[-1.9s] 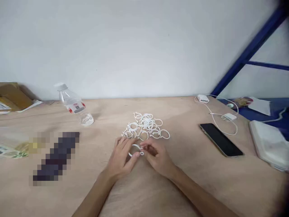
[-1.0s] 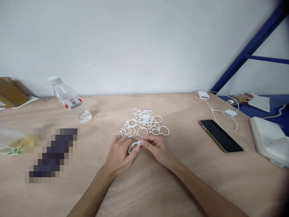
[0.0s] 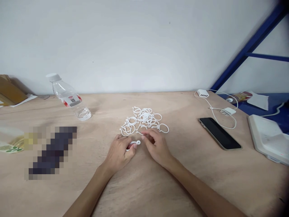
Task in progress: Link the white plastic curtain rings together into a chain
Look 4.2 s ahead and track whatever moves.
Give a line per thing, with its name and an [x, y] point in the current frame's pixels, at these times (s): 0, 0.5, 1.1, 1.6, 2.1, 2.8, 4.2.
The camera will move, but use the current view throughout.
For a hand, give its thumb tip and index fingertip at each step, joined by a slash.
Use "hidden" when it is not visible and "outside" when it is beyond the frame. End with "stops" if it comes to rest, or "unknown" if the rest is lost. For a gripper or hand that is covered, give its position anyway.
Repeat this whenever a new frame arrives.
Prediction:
white plastic curtain ring: [142, 130] [142, 131] [135, 139] [132, 145] [135, 141] [134, 139] [129, 138]
left hand: [135, 143]/[129, 151] [136, 146]/[138, 143] [137, 143]/[136, 134] [135, 146]/[136, 136] [132, 139]/[134, 141] [131, 137]/[134, 141] [131, 136]/[132, 141]
right hand: [143, 136]/[139, 134] [143, 135]/[142, 138] [140, 135]/[138, 141] [137, 138]/[139, 139] [139, 139]/[139, 137] [136, 136]/[136, 134] [136, 129]/[135, 138]

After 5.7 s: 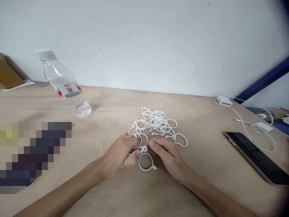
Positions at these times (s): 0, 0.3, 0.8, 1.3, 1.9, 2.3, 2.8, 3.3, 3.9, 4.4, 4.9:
white plastic curtain ring: [138, 151] [137, 152] [137, 156] [139, 192] stops
white plastic curtain ring: [143, 140] [143, 140] [143, 140] [143, 142] [144, 141] [142, 145] [141, 148] [138, 153] [130, 173] stops
white plastic curtain ring: hidden hidden hidden [137, 139] [137, 139] [137, 139] [137, 139] [137, 139] [137, 136] [142, 137] [143, 136]
left hand: [143, 148]/[138, 155] [143, 147]/[139, 156] [135, 143]/[138, 152] [129, 141]/[132, 137] [143, 148]/[143, 135] [144, 152]/[143, 137] [143, 147]/[143, 146] [142, 150]/[137, 156] [138, 140]/[135, 142] [140, 145]/[137, 151] [139, 142]/[142, 146]
right hand: [149, 141]/[151, 155] [145, 146]/[145, 154] [145, 150]/[146, 156] [144, 148]/[142, 144] [146, 151]/[145, 156] [150, 142]/[146, 144] [148, 145]/[144, 144] [145, 149]/[143, 157] [149, 152]/[143, 158] [150, 141]/[144, 136] [153, 137]/[148, 135]

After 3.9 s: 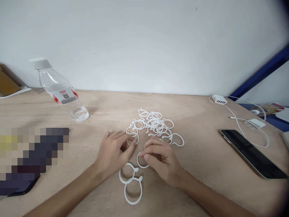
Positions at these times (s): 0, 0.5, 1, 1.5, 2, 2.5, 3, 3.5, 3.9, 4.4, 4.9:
white plastic curtain ring: [133, 139] [138, 139] [139, 138] [138, 155] [137, 156] [136, 170] stops
white plastic curtain ring: [132, 130] [132, 130] [132, 130] [132, 130] [132, 130] [134, 132] [136, 145] [135, 149] [134, 155] stops
left hand: [134, 142]/[132, 144] [137, 147]/[134, 152] [136, 144]/[138, 148] [144, 159]/[139, 154] [140, 156]/[135, 162] [134, 140]/[137, 136] [136, 149]/[136, 153] [139, 148]/[136, 151] [139, 151]/[130, 159] [143, 160]/[145, 148] [142, 155]/[143, 148]
right hand: [145, 153]/[139, 160] [147, 142]/[141, 138] [149, 138]/[145, 136] [144, 145]/[142, 145] [140, 149]/[142, 157] [142, 149]/[141, 158] [145, 140]/[142, 134] [143, 144]/[142, 146] [141, 149]/[141, 158] [147, 144]/[147, 130] [147, 142]/[147, 134]

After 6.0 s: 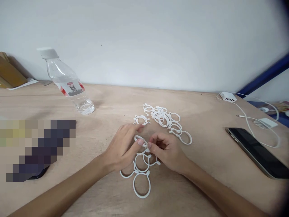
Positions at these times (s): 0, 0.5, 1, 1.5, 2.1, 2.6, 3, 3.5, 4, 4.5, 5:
white plastic curtain ring: [141, 142] [141, 143] [139, 147] stops
white plastic curtain ring: [141, 120] [141, 120] [141, 120] [141, 124] [145, 135] [141, 141] [141, 144] [141, 146] [140, 142] [138, 142] [132, 147]
left hand: [142, 138]/[145, 128] [145, 141]/[145, 144] [143, 145]/[145, 145] [141, 145]/[147, 146] [146, 141]/[146, 135] [145, 144]/[142, 137] [144, 139]/[142, 138] [145, 144]/[144, 146] [144, 140]/[142, 145] [139, 134]/[142, 131] [139, 130]/[145, 131]
right hand: [146, 144]/[150, 148] [151, 134]/[151, 145] [149, 136]/[145, 139] [146, 136]/[137, 128] [145, 143]/[144, 131] [146, 138]/[145, 136] [147, 139]/[146, 137] [146, 139]/[142, 137] [146, 138]/[144, 141] [148, 139]/[146, 143] [152, 139]/[139, 131]

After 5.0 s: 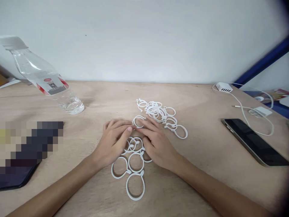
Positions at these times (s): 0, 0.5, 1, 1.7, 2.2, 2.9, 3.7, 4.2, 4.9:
white plastic curtain ring: [138, 121] [141, 124] [131, 126] [133, 129] [125, 118] [135, 142] [130, 138] [134, 142] hidden
white plastic curtain ring: [140, 122] [144, 124] [142, 126] [140, 129] [140, 126] [140, 125] [140, 125] [140, 126] [136, 130]
left hand: [131, 127]/[138, 128] [131, 127]/[135, 122] [130, 124]/[132, 128] [134, 132]/[131, 146] [127, 122]/[126, 120] [137, 139]/[138, 143] [137, 136]/[126, 145] [139, 143]/[137, 139] [134, 135]/[138, 139]
right hand: [146, 135]/[131, 129] [146, 126]/[148, 123] [146, 126]/[146, 122] [143, 133]/[138, 132] [144, 128]/[140, 129] [136, 140]/[130, 140] [140, 136]/[132, 137] [146, 129]/[139, 124] [141, 132]/[139, 132]

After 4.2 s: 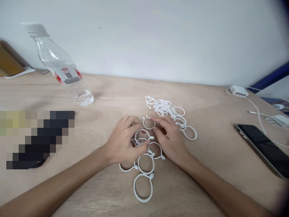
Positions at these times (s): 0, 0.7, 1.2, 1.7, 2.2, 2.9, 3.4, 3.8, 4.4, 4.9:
white plastic curtain ring: [149, 122] [146, 126] [146, 132] [148, 133] [143, 137] [147, 136] [147, 136] [147, 136] hidden hidden
tangled bunch of white curtain rings: [164, 109] [164, 109] [164, 109] [164, 109] [164, 109] [165, 108] [155, 115] [156, 110] [159, 110] [159, 110]
white plastic curtain ring: hidden hidden hidden hidden hidden hidden hidden hidden [143, 138] [145, 124]
left hand: [148, 140]/[146, 135] [144, 131]/[147, 135] [146, 129]/[141, 124] [150, 136]/[149, 134] [148, 139]/[138, 140] [147, 140]/[151, 120] [147, 135]/[150, 124] [147, 136]/[149, 129] [148, 135]/[144, 142] [147, 134]/[145, 115]
right hand: [155, 127]/[148, 120] [151, 129]/[149, 129] [151, 128]/[152, 125] [153, 127]/[156, 124] [150, 131]/[144, 136] [158, 124]/[156, 117] [161, 123]/[158, 118] [168, 118]/[164, 115] [154, 125]/[150, 121] [152, 131]/[148, 132]

